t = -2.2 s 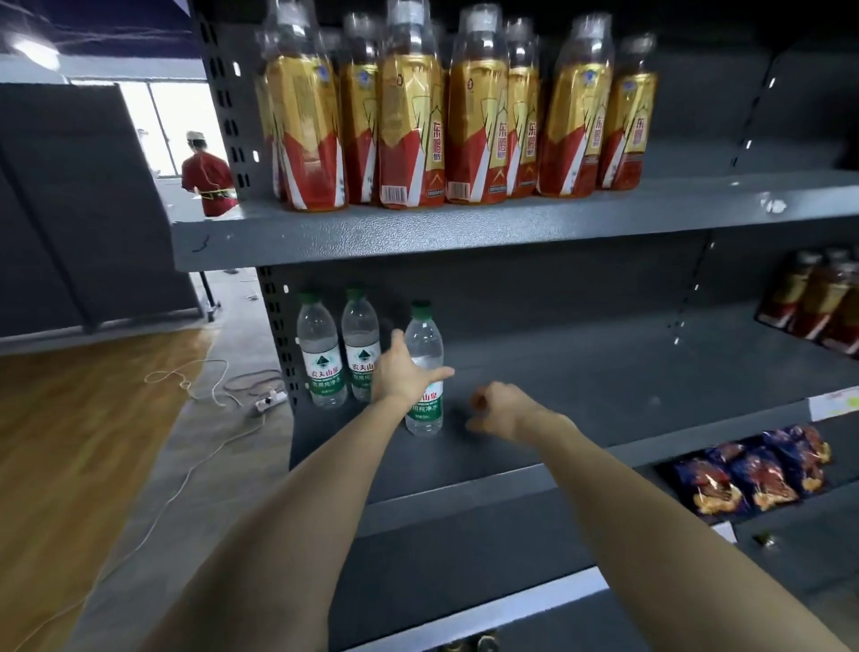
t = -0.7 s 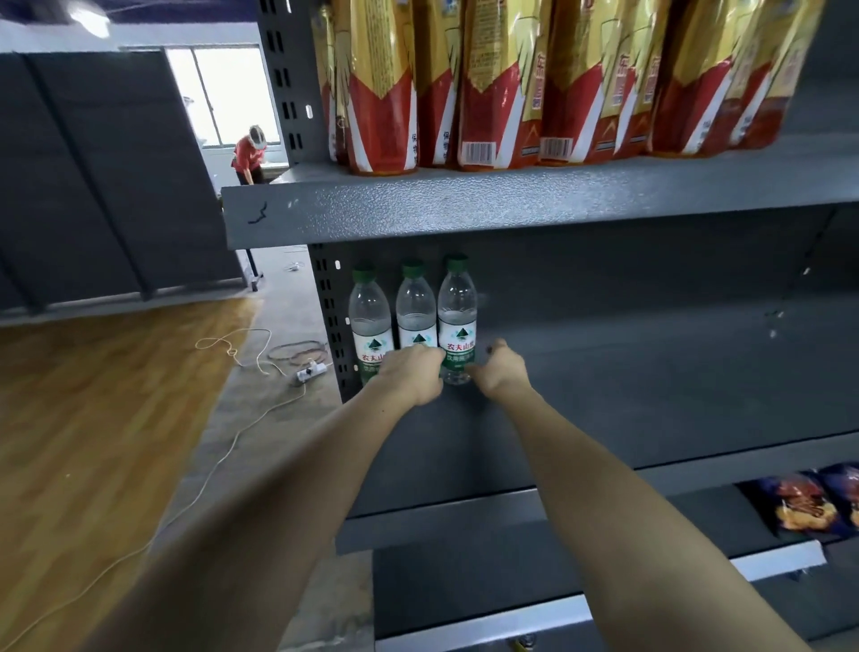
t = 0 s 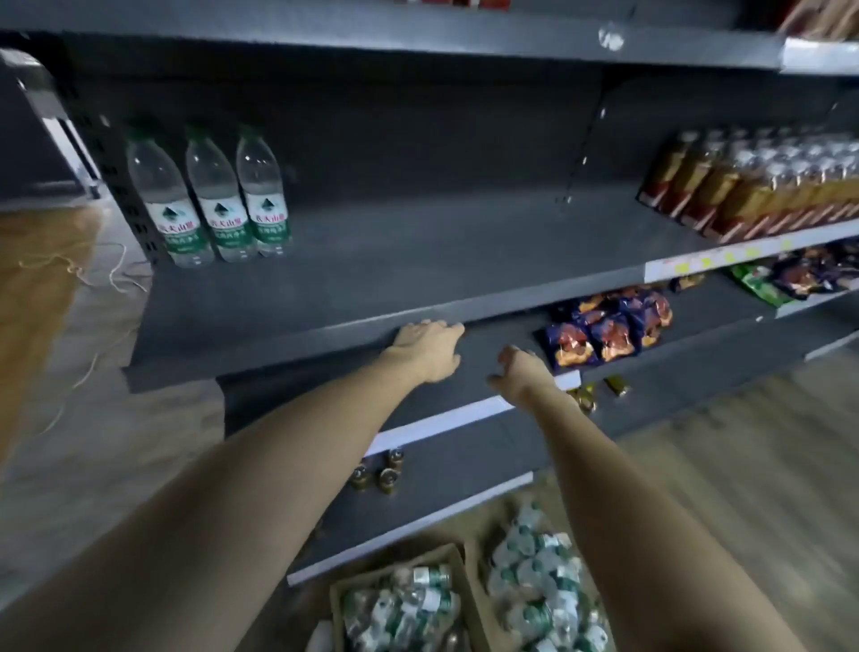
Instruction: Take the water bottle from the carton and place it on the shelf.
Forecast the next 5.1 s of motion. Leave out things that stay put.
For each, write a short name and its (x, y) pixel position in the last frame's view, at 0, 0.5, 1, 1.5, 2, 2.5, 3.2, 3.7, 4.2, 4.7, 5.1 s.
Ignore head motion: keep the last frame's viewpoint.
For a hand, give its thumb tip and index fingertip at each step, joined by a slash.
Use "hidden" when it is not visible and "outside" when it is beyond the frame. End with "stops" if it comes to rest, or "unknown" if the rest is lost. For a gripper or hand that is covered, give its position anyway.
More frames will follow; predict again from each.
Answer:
clear water bottle with green cap: hidden hidden outside outside outside (455, 569) (416, 342) (200, 249) (154, 233) (162, 219) (158, 217)
left hand: (460, 352)/(455, 336) (458, 596)/(457, 569) (390, 651)/(397, 625) outside/(375, 629) (365, 651)/(364, 639) (473, 594)/(455, 576) (444, 353)/(414, 320) (232, 246)/(187, 210) (182, 235)/(132, 209) (188, 222)/(143, 199) (174, 202)/(118, 175)
right hand: (490, 378)/(501, 364) (483, 615)/(499, 598) outside outside/(386, 651) outside (441, 618)/(463, 605) (436, 387)/(452, 339) (268, 308)/(273, 250) (199, 280)/(216, 226) (187, 268)/(205, 221) (183, 266)/(199, 221)

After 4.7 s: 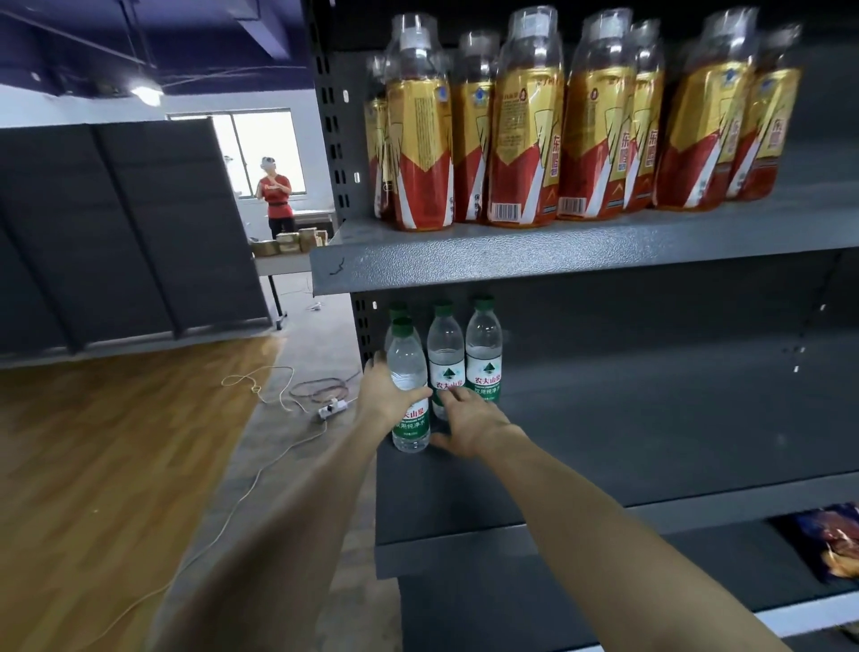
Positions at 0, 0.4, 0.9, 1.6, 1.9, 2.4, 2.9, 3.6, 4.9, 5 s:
left hand: (437, 392)/(396, 369) (430, 376)/(387, 352) (426, 399)/(383, 366) (637, 617)/(595, 554) outside outside outside outside outside outside
right hand: (429, 436)/(441, 387) (427, 435)/(438, 387) (456, 463)/(464, 411) outside/(678, 606) outside outside outside outside outside outside

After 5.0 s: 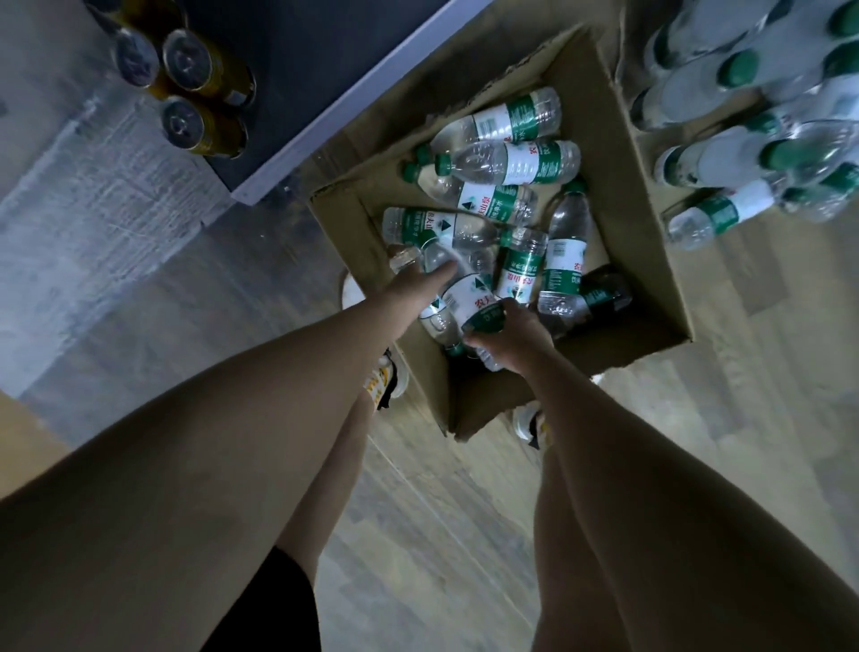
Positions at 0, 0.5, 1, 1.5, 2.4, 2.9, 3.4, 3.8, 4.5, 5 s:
clear water bottle with green cap: (466, 296) (531, 328) hidden hidden hidden hidden hidden hidden hidden hidden
left hand: (460, 257)/(428, 267) (556, 289)/(502, 284) unknown
right hand: (458, 342)/(493, 313) (497, 385)/(540, 338) unknown

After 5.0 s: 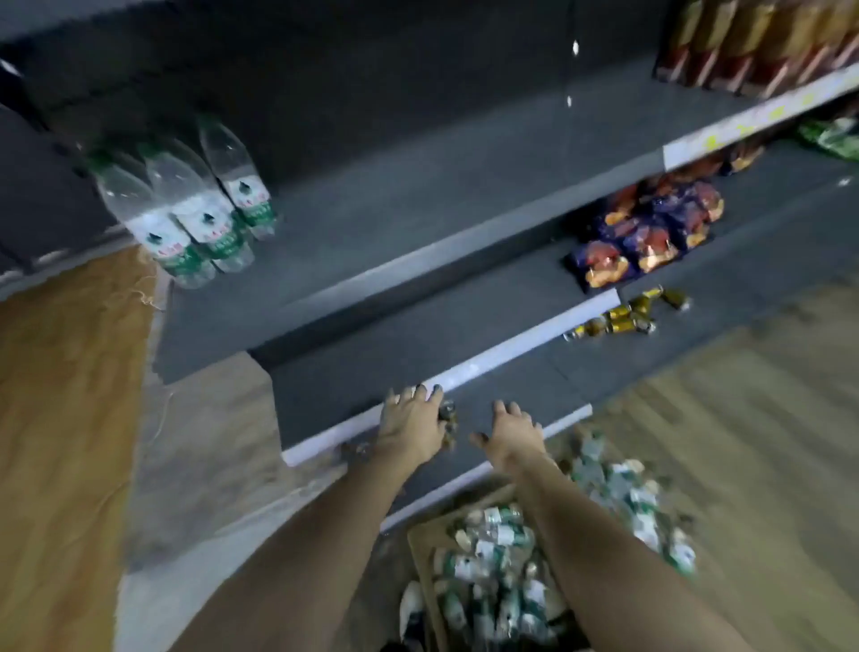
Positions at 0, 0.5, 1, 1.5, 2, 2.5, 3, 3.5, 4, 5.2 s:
clear water bottle with green cap: (452, 612) (452, 612) (452, 612) (455, 606) (453, 614) (477, 602) (487, 539) (467, 385) (312, 256) (234, 205)
left hand: (443, 417)/(437, 385) (479, 565)/(476, 538) (454, 603)/(458, 589) (449, 587)/(457, 575) (439, 585)/(455, 573) (452, 578)/(469, 557) (466, 557)/(479, 506) (459, 426)/(456, 387) (330, 298)/(295, 281) (184, 196)/(177, 179)
right hand: (470, 430)/(494, 406) (504, 573)/(530, 556) (477, 634)/(496, 630) (451, 622)/(466, 607) (442, 616)/(466, 622) (462, 598)/(477, 596) (490, 564)/(493, 520) (474, 419)/(469, 376) (351, 251)/(364, 243) (202, 208)/(228, 166)

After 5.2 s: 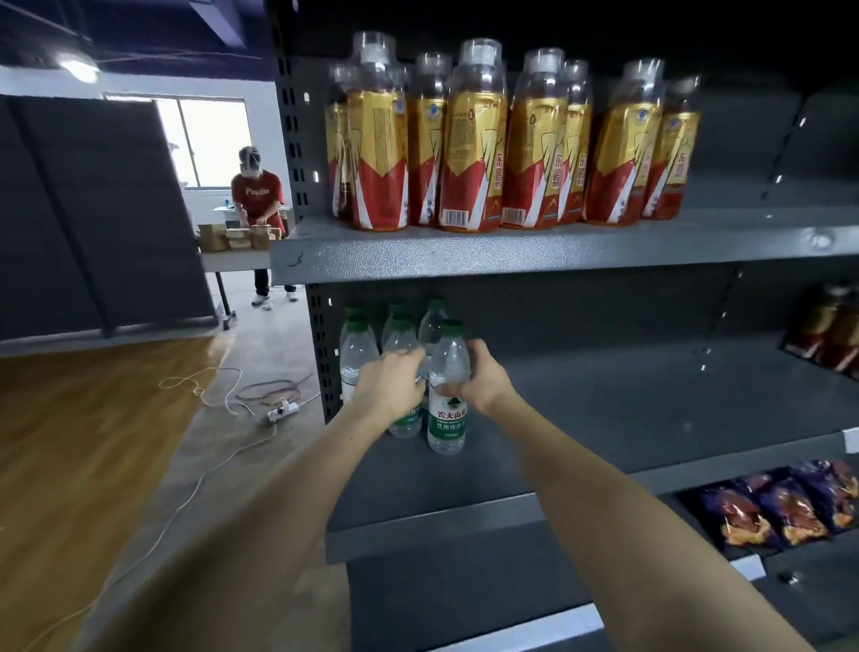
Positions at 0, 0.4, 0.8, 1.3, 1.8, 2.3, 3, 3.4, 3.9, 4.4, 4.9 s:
clear water bottle with green cap: (448, 387) (445, 386) (437, 370) (439, 377) stops
left hand: (424, 374)/(419, 357) (413, 373)/(414, 345) (399, 377)/(414, 346) (415, 394)/(420, 360) (560, 498)/(550, 476) outside outside outside outside outside outside
right hand: (435, 389)/(461, 356) (433, 415)/(462, 394) (437, 400)/(455, 385) (448, 423)/(474, 402) (599, 527)/(606, 520) outside outside outside outside outside outside

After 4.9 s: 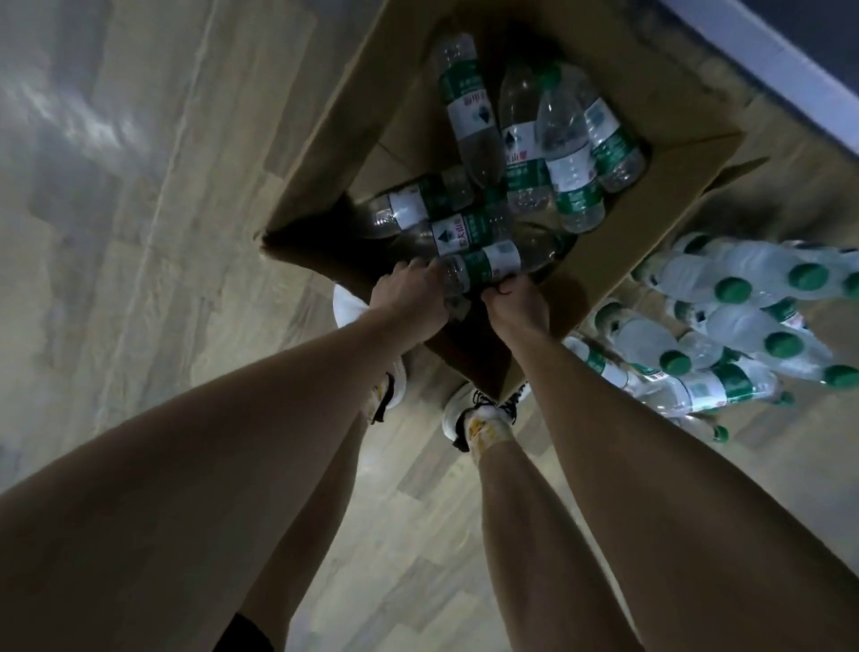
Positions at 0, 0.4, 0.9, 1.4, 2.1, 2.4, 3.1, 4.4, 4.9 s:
clear water bottle with green cap: (505, 259) (500, 261) (509, 278) hidden hidden hidden hidden hidden hidden
left hand: (442, 295)/(443, 255) (444, 276)/(446, 250) (447, 287)/(435, 265) unknown
right hand: (486, 293)/(494, 291) (500, 241)/(500, 273) (496, 249)/(516, 283) unknown

